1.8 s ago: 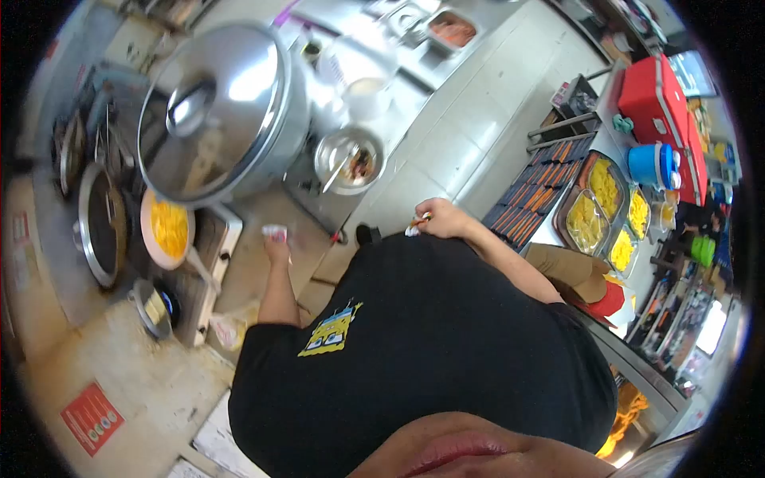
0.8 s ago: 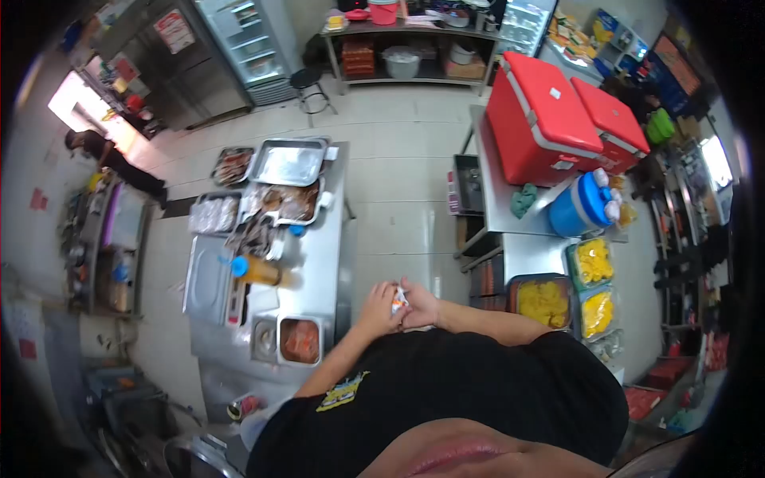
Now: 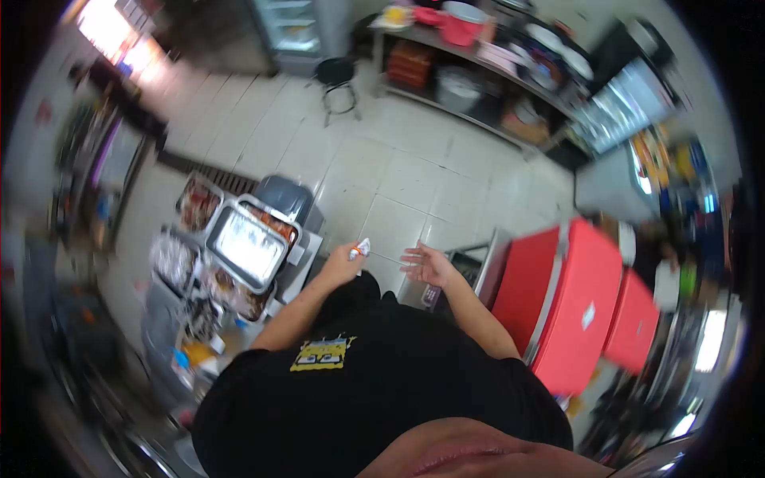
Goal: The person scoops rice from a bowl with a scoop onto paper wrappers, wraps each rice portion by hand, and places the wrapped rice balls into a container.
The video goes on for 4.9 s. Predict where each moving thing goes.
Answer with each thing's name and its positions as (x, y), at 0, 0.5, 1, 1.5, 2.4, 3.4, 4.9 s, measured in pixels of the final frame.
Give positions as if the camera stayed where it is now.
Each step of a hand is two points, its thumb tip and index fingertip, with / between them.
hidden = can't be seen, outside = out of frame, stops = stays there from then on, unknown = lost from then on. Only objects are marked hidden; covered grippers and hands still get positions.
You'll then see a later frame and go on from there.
crumpled white and orange packets: (360, 249) (320, 158) (307, 140) (296, 126) hidden (266, 179) hidden
left hand: (363, 253)/(363, 250) (327, 150)/(327, 159) (301, 119)/(305, 129) (299, 123)/(305, 133) (268, 205)/(259, 211) (287, 145)/(288, 149) (378, 75)/(374, 81)
right hand: (416, 242)/(401, 255) (456, 220)/(458, 226) (405, 109)/(410, 117) (367, 82)/(372, 87) (404, 68)/(409, 71) (428, 95)/(431, 100) (480, 127)/(479, 126)

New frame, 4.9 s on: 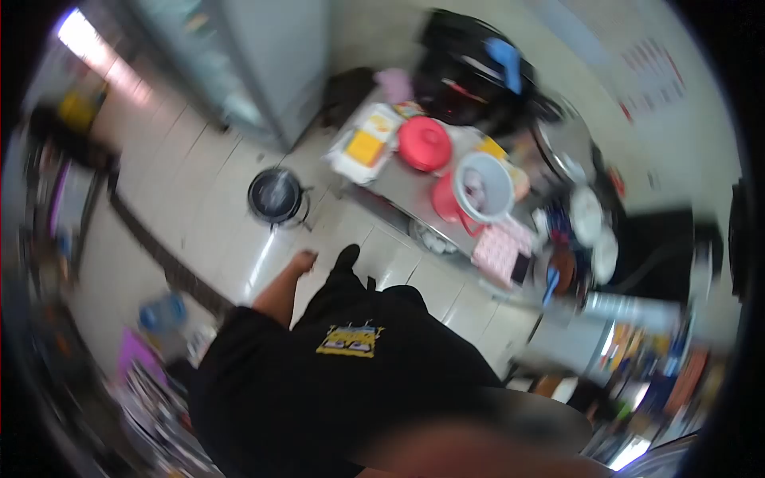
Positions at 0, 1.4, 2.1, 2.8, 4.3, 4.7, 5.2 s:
blue rice scoop: (551, 281) (551, 281) (551, 281) (555, 277) (576, 274) (561, 268) (564, 270)
left hand: (317, 255)/(313, 259) (330, 384)/(325, 385) (332, 343)/(327, 340) (520, 250)/(525, 235) (549, 259)/(546, 258) stops
right hand: (431, 337)/(433, 329) (444, 306)/(441, 304) (520, 331)/(526, 332) (553, 292)/(561, 282) (579, 288)/(583, 286) (564, 279)/(569, 277) (566, 287)/(573, 278)

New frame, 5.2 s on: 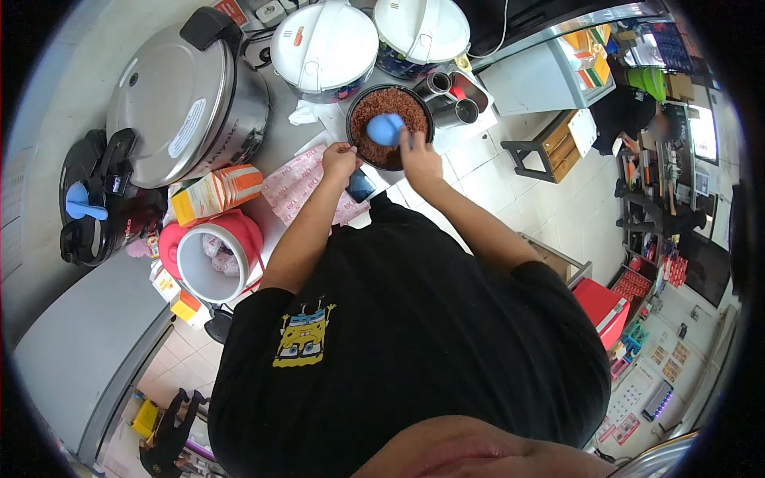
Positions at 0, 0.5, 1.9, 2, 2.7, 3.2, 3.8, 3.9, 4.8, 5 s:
blue rice scoop: (385, 129) (373, 108) (379, 119) (386, 130) (406, 110) (400, 121) (376, 116) (387, 111) (385, 145) (378, 146)
left hand: (355, 145)/(351, 143) (353, 140)/(348, 129) (355, 143)/(343, 129) (356, 144)/(344, 130) (359, 143)/(349, 131) (359, 145)/(350, 130) (358, 143)/(349, 129) (358, 143)/(349, 131) (363, 149)/(359, 148) (358, 146)/(355, 145)
right hand: (408, 150)/(406, 126) (383, 125)/(390, 105) (397, 134)/(397, 109) (400, 151)/(398, 124) (414, 127)/(423, 107) (416, 134)/(417, 117) (399, 125)/(392, 103) (410, 124)/(402, 102) (409, 152)/(410, 142) (400, 150)/(400, 145)

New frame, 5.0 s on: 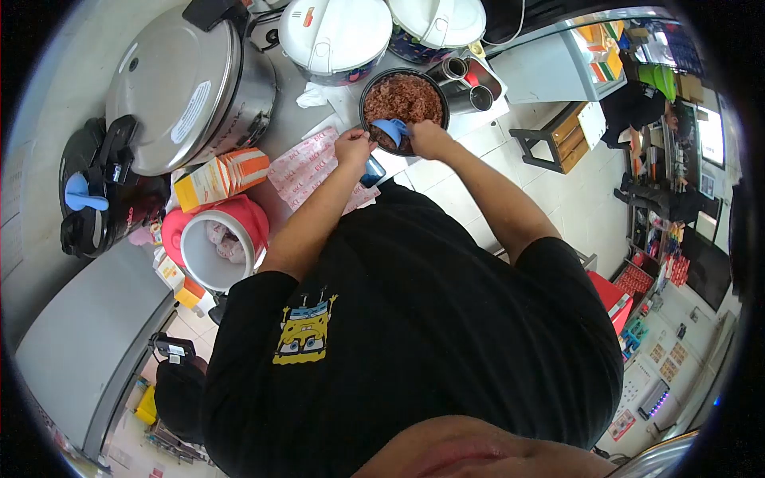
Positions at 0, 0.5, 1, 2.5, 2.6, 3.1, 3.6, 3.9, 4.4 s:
blue rice scoop: (390, 130) (402, 111) (405, 129) (390, 136) (389, 135) (394, 131) (390, 132) (389, 124) (403, 106)
portion of red rice: hidden hidden hidden hidden hidden (388, 134) (384, 137) (384, 126) (393, 110)
right hand: (413, 135)/(412, 130) (418, 126)/(418, 108) (423, 134)/(425, 132) (413, 137)/(412, 134) (412, 135)/(411, 132) (420, 125)/(420, 127) (417, 136)/(416, 134) (415, 122)/(416, 124) (425, 115)/(426, 116)

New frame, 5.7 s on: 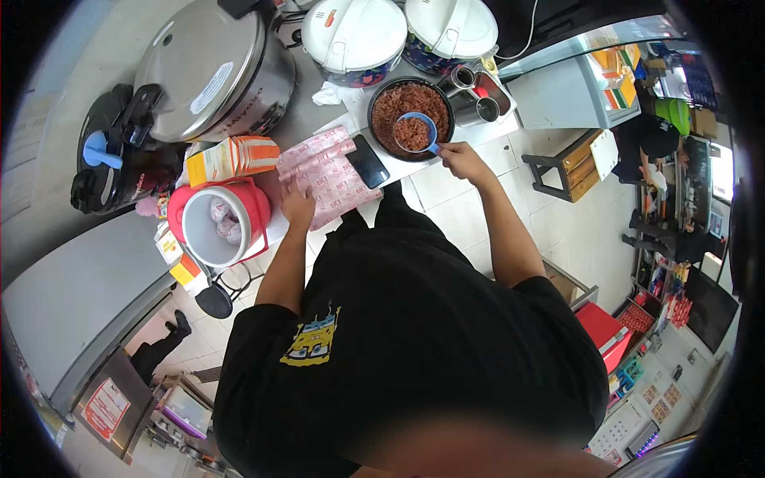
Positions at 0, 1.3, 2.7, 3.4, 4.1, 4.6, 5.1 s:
blue rice scoop: (416, 133) (332, 168) (344, 177) (414, 159) stops
portion of red rice: (412, 134) (326, 168) (324, 177) stops
left hand: (309, 186)/(295, 171) (309, 185)/(301, 185) (322, 204)/(309, 206) (318, 201)/(311, 207) (319, 199)/(318, 202) (316, 210)/(309, 202) (324, 215)/(325, 211)
right hand: (438, 148)/(432, 148) (348, 180)/(354, 175) (369, 192)/(368, 170) (358, 194)/(352, 171) (360, 189)/(362, 162) (345, 207)/(346, 206) (343, 205)/(343, 204)

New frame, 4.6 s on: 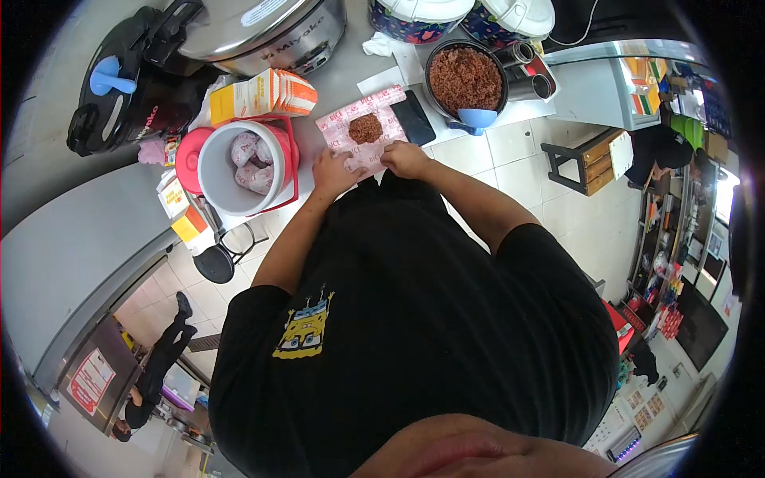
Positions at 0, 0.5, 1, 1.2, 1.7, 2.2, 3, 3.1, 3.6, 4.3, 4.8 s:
pink printed paper wrapper: (365, 139) (365, 139) (365, 138) (365, 138) (365, 138) (364, 136) (359, 145) (359, 146) (357, 157) (350, 149) (358, 147)
portion of red rice: (366, 129) (366, 129) (366, 129) (366, 129) (366, 129) (366, 129) (366, 129) (366, 129) (355, 152) (352, 145) hidden
left hand: (355, 161)/(348, 153) (364, 168)/(364, 164) (364, 169)/(364, 165) (363, 170)/(365, 166) (362, 160)/(360, 157) (374, 170)/(379, 162) (333, 163)/(328, 149) (329, 159)/(327, 147) (341, 190)/(341, 183) (332, 173)/(329, 169) (340, 170)/(339, 155)
right hand: (387, 162)/(388, 161) (386, 159)/(385, 158) (386, 160)/(384, 157) (387, 160)/(385, 158) (385, 157)/(384, 155) (394, 145)/(390, 141) (386, 162)/(380, 159) (389, 160)/(384, 156) (390, 160)/(385, 158) (374, 142)/(372, 136) (369, 129)/(374, 119)

